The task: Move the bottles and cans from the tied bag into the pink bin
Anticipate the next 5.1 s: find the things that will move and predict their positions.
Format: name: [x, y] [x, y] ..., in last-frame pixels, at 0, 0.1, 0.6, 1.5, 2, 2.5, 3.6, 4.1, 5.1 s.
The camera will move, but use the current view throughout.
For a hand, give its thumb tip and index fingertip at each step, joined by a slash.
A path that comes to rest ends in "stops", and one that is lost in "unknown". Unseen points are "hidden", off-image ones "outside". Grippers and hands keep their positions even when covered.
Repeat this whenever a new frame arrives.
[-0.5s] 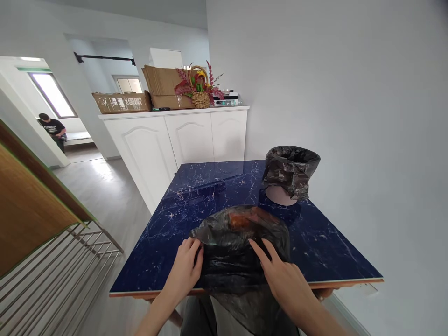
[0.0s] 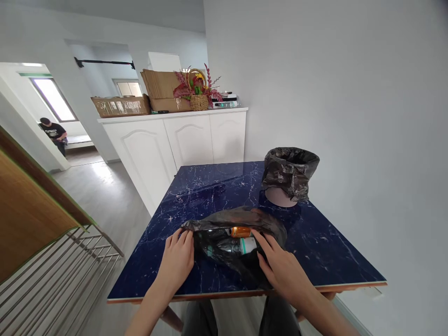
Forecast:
black plastic bag: [238, 245] [239, 244] [236, 248] [237, 255] [229, 259] [228, 258] [234, 248] [235, 258] [226, 258]
clear bottle with teal cap: [235, 246] [235, 246] [234, 258] [213, 257] [142, 215] [158, 206] stops
orange soda can: [242, 231] [242, 231] [242, 231] [242, 231] [242, 231] [239, 233] [248, 250] [179, 260] [146, 229]
left hand: [193, 240]/[198, 230] [199, 251]/[205, 238] [184, 252]/[177, 237] [191, 258]/[192, 250] [132, 201]/[127, 198] [155, 189]/[151, 187] [245, 282]/[236, 249] [176, 267]/[167, 244] [160, 251]/[153, 248]
right hand: [261, 251]/[248, 226] [259, 256]/[245, 231] [249, 262]/[240, 248] [252, 250]/[248, 236] [246, 247]/[249, 227] [245, 249]/[251, 227] [262, 242]/[250, 243] [252, 244]/[244, 242] [237, 239]/[231, 233]

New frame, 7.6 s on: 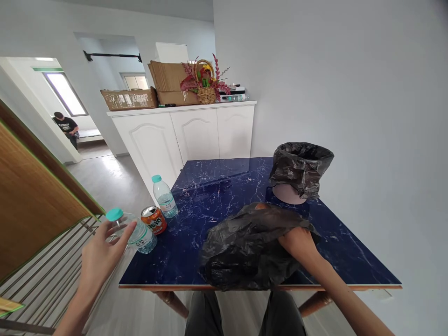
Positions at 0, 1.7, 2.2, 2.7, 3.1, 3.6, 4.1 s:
black plastic bag: hidden [254, 256] [264, 267] [264, 256] [263, 256] [261, 256] [245, 264]
orange soda can: hidden [298, 295] [197, 203] [187, 210] [178, 216] [175, 217] [175, 213]
left hand: [135, 224]/[124, 223] [215, 224]/[219, 227] [215, 229]/[219, 223] [213, 234]/[215, 225] [213, 237]/[217, 230] [218, 228]/[217, 220] [202, 222]/[212, 212]

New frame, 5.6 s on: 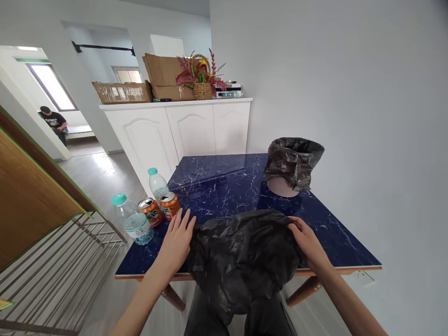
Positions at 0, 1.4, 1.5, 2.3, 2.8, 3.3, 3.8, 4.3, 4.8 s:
black plastic bag: [244, 257] [234, 240] [234, 240] [237, 225] [235, 231] [238, 230] [232, 218] [240, 226] [234, 223]
left hand: [181, 237]/[197, 217] [225, 213]/[228, 203] [227, 213]/[231, 204] [248, 232]/[243, 214] [203, 286]/[217, 251] [188, 214]/[185, 223] [255, 229]/[258, 214] [224, 219]/[226, 205] [207, 212]/[209, 203]
right hand: [285, 224]/[283, 220] [261, 228]/[255, 213] [251, 232]/[252, 215] [257, 218]/[258, 207] [272, 228]/[271, 212] [285, 262]/[277, 245] [274, 236]/[269, 218] [259, 231]/[256, 216] [260, 230]/[255, 216]

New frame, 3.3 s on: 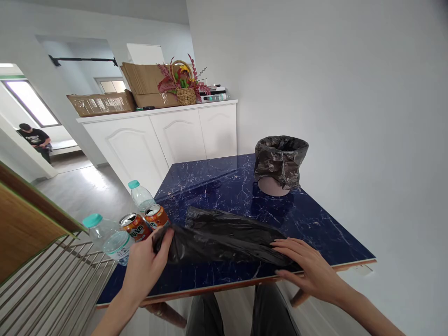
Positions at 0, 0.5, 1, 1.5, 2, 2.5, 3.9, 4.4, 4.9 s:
black plastic bag: [227, 241] [221, 229] [233, 235] [226, 233] [233, 239] [236, 246] [253, 243] [261, 240] [261, 256]
left hand: [170, 230]/[170, 241] [246, 238]/[248, 221] [216, 228]/[217, 213] [197, 223]/[199, 213] [179, 257]/[183, 248] [196, 249]/[193, 228] [245, 252]/[250, 228] [224, 253]/[231, 237] [239, 256]/[239, 260]
right hand: [280, 270]/[271, 252] [266, 244]/[259, 224] [252, 238]/[249, 222] [252, 237]/[247, 222] [187, 255]/[187, 249] [220, 248]/[213, 251] [254, 233]/[254, 219] [242, 280]/[235, 252] [286, 266]/[272, 254]

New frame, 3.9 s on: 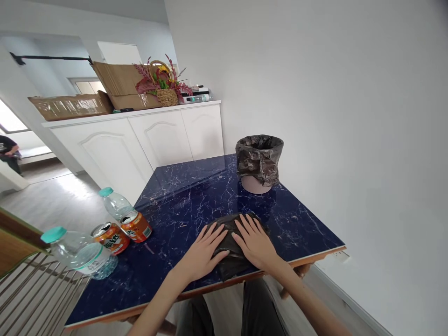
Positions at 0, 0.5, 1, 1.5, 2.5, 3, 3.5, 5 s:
black plastic bag: [234, 245] [240, 242] [235, 259] [245, 249] [235, 248] [241, 230] [275, 213] [280, 213]
left hand: [226, 255]/[230, 230] [203, 258]/[211, 241] [217, 260]/[218, 264] [231, 242]/[242, 226] [217, 244]/[220, 223] [211, 242]/[212, 226] [214, 243]/[214, 227] [176, 260]/[182, 242]
right hand: [235, 235]/[236, 220] [223, 283]/[215, 256] [262, 265]/[251, 255] [229, 263]/[228, 236] [230, 271]/[229, 247] [235, 253]/[237, 233] [288, 216]/[286, 210] [230, 242]/[231, 226]

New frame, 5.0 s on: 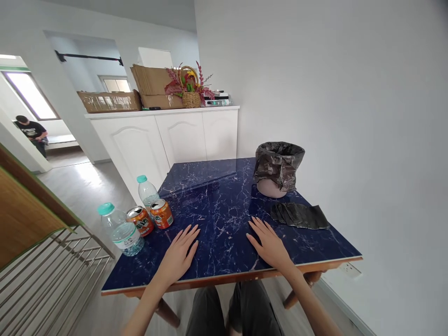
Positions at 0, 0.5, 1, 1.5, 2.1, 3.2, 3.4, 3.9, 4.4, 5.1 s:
clear bottle with teal cap: [122, 231] [122, 231] [122, 231] [122, 231] [122, 231] [122, 231] [122, 231] [122, 231] [122, 231] [128, 240]
pink bin with black liner: [277, 170] [277, 170] [277, 170] [277, 170] [277, 170] [272, 170] [257, 177] [232, 198] stops
left hand: [197, 245]/[202, 230] [196, 243]/[203, 229] [195, 242]/[202, 228] [193, 242]/[200, 226] [193, 241]/[200, 223] [192, 246]/[198, 234] [192, 246]/[198, 233] [193, 245]/[198, 232] [137, 237]/[134, 231] [116, 225]/[105, 215]
right hand: [248, 236]/[248, 221] [249, 235]/[247, 222] [249, 234]/[247, 221] [248, 232]/[246, 219] [247, 232]/[245, 218] [268, 158]/[270, 160] [259, 166]/[260, 166] [247, 201]/[242, 193] [269, 225]/[267, 229] [266, 230]/[262, 233]

